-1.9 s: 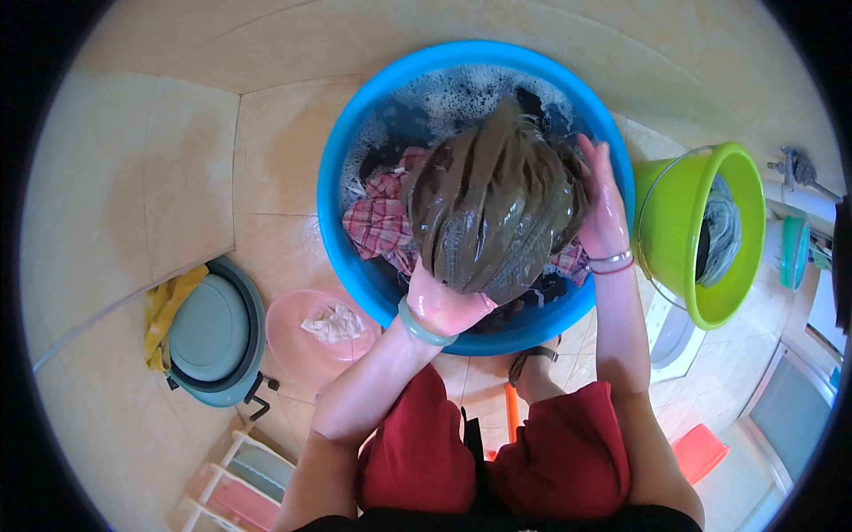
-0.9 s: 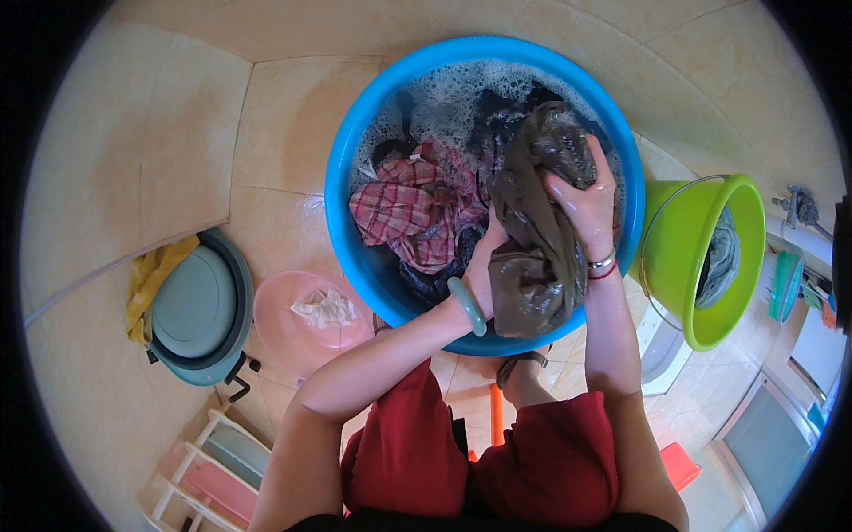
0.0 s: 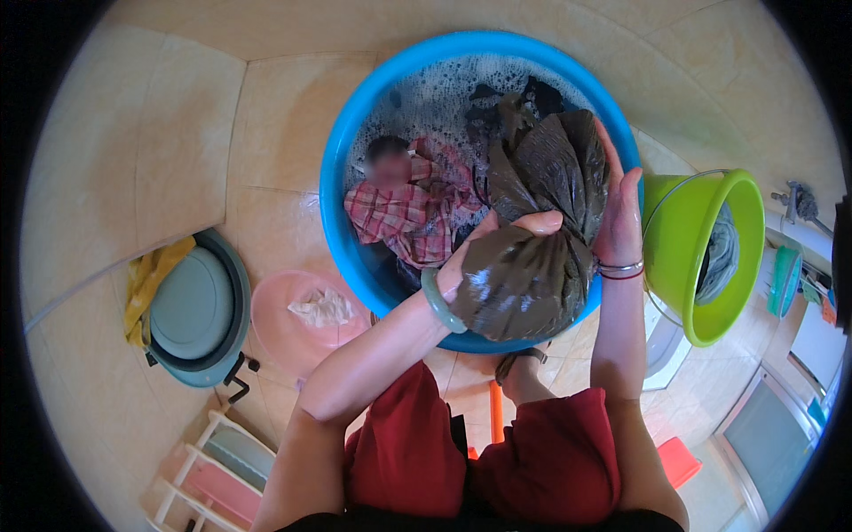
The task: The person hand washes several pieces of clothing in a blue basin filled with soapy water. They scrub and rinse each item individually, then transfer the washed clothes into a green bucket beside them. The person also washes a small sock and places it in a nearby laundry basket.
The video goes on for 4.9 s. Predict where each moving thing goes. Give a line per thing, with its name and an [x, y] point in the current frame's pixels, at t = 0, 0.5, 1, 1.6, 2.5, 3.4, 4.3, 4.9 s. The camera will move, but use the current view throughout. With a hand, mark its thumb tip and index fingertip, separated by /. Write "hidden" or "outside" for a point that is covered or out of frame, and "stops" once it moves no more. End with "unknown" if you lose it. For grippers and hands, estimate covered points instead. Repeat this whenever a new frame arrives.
olive brown garment: [543, 229] [559, 265] [533, 257] [558, 249] [548, 232] [540, 260] [488, 237] [582, 261]
left hand: [553, 219]/[566, 204] [552, 250]/[582, 247] [550, 236]/[545, 204] [459, 161]/[490, 178] [570, 259]/[593, 239] [568, 332]/[572, 313] [408, 140]/[438, 155] [517, 155]/[557, 168]
right hand: [646, 163]/[591, 120] [694, 209]/[623, 121] [613, 221]/[582, 168] [591, 311]/[652, 276] [595, 197]/[566, 174] [535, 162]/[529, 200] [564, 242]/[545, 170] [630, 292]/[645, 198]

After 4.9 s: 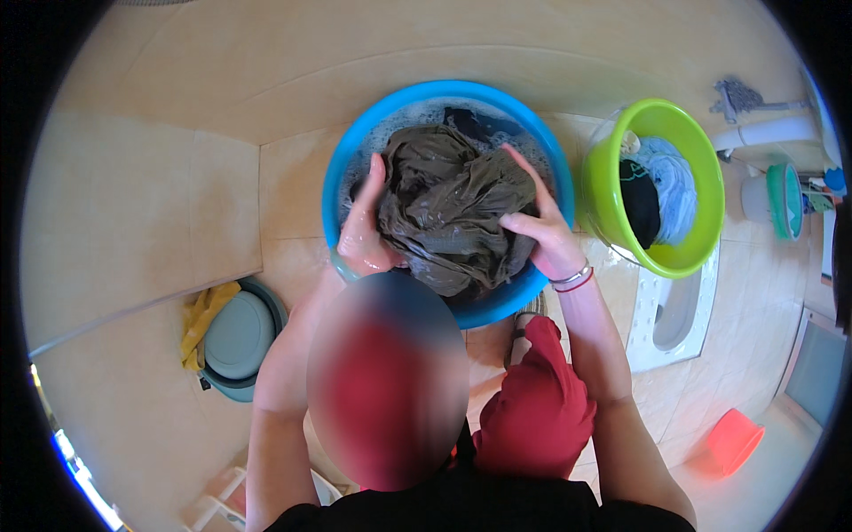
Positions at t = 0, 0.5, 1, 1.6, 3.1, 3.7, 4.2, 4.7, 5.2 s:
olive brown garment: [455, 210] [664, 179] [647, 169] [646, 178] stops
black bra: [473, 125] [473, 125] [473, 125] [473, 125] [414, 164] [430, 138] [416, 143] [408, 158] [405, 173]
left hand: [384, 162]/[429, 161] [653, 115]/[652, 110] [649, 188]/[649, 147] [436, 154]/[425, 141] [390, 152]/[402, 158] [403, 158]/[375, 133] [389, 124]/[418, 123] [378, 142]/[395, 132] [387, 147]/[396, 145]
right hand: [504, 221]/[503, 155] [686, 217]/[694, 194] [631, 195]/[662, 185] [478, 157]/[489, 121] [383, 192]/[395, 195] [458, 144]/[482, 137] [414, 164]/[422, 147] [359, 220]/[355, 191] [416, 140]/[417, 144]

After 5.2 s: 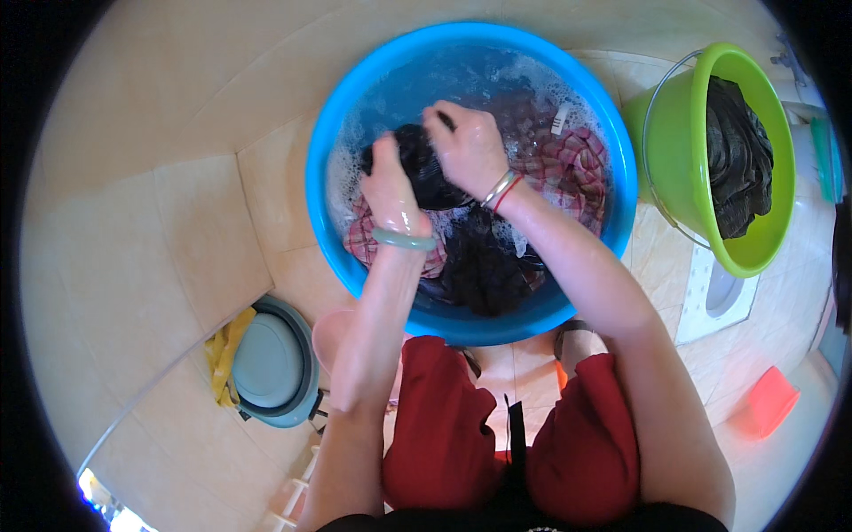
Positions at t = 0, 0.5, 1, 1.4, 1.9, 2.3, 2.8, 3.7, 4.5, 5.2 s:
black bra: [419, 162] [431, 115] [419, 151] [423, 182] [453, 213] [374, 273] [355, 231] [407, 179] [732, 107] [752, 205]
left hand: [387, 132]/[399, 124] [414, 130]/[393, 109] [388, 112]/[428, 115] [388, 152]/[410, 126] [398, 178]/[402, 141] [250, 223]/[319, 142] [290, 159]/[336, 130] [337, 130]/[362, 101] [722, 93]/[678, 55] [717, 230]/[711, 202]
right hand: [426, 116]/[428, 119] [464, 126]/[461, 95] [415, 225]/[410, 200] [455, 122]/[429, 113] [442, 141]/[461, 108] [391, 141]/[373, 99] [323, 201]/[368, 146] [441, 93]/[413, 74] [786, 103]/[743, 73] [728, 221]/[739, 204]

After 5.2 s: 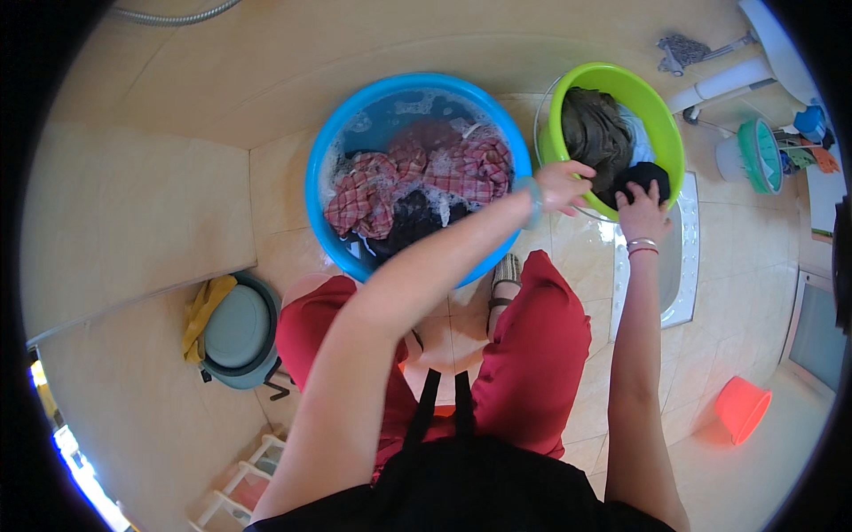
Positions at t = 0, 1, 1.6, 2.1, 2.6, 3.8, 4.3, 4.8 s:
pink plaid garment: [413, 173] [418, 150] [398, 126] [395, 139] [400, 145] [405, 133] [403, 141] [389, 152]
left hand: [590, 187]/[591, 176] [398, 187]/[411, 156] [374, 125]/[417, 133] [365, 145]/[400, 145] [375, 138]/[392, 135] [371, 127]/[401, 128] [389, 129]/[400, 126] [397, 129]/[417, 132]
right hand: [619, 196]/[631, 185] [463, 168]/[464, 155] [379, 162]/[378, 145] [343, 189]/[349, 172] [436, 120]/[442, 125] [343, 189]/[354, 175] [436, 120]/[441, 131] [435, 144]/[444, 132]

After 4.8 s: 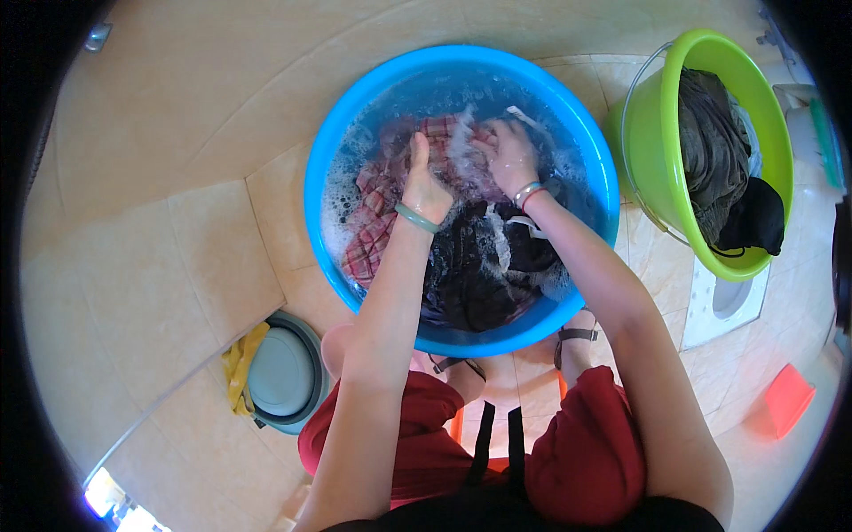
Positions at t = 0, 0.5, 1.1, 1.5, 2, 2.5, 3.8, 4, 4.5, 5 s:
pink plaid garment: [413, 173] [425, 178] [429, 187] [421, 201] [459, 219] [439, 228] [484, 233] [454, 193] [452, 176] [479, 181]
left hand: [417, 134]/[446, 129] [382, 150]/[443, 147] [479, 193]/[490, 194] [577, 278]/[572, 251] [398, 202]/[400, 185] [374, 169]/[435, 153] [432, 145]/[449, 135] [409, 138]/[444, 125] [399, 172]/[424, 153] [393, 153]/[409, 144]
right hand: [474, 143]/[484, 125] [377, 301]/[375, 296] [494, 149]/[474, 161] [486, 204]/[476, 145] [454, 206]/[428, 151] [372, 374]/[303, 343] [446, 180]/[454, 164] [394, 320]/[397, 294] [372, 260]/[398, 251] [479, 131]/[493, 90]

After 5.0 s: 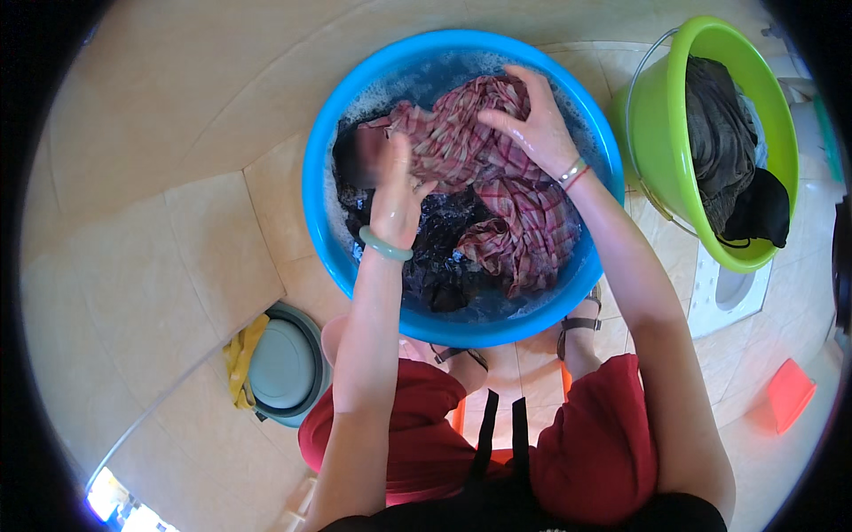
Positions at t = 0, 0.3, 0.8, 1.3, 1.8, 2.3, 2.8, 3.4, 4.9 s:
pink plaid garment: [486, 166] [494, 198] [510, 218] [495, 198] [385, 316] [382, 304] [449, 265] [444, 342] [440, 241]
left hand: [398, 136]/[414, 128] [466, 168]/[432, 138] [473, 173]/[450, 139] [456, 203]/[444, 208] [429, 266]/[547, 217] [351, 249]/[417, 214] [405, 289]/[417, 264] [377, 390]/[462, 388] [391, 214]/[441, 182]
right hand: [486, 116]/[501, 75] [509, 153]/[484, 122] [510, 141]/[500, 105] [494, 147]/[459, 81] [373, 253]/[261, 98] [439, 359]/[395, 324] [499, 290]/[451, 285] [436, 208]/[377, 206] [446, 337]/[433, 268]

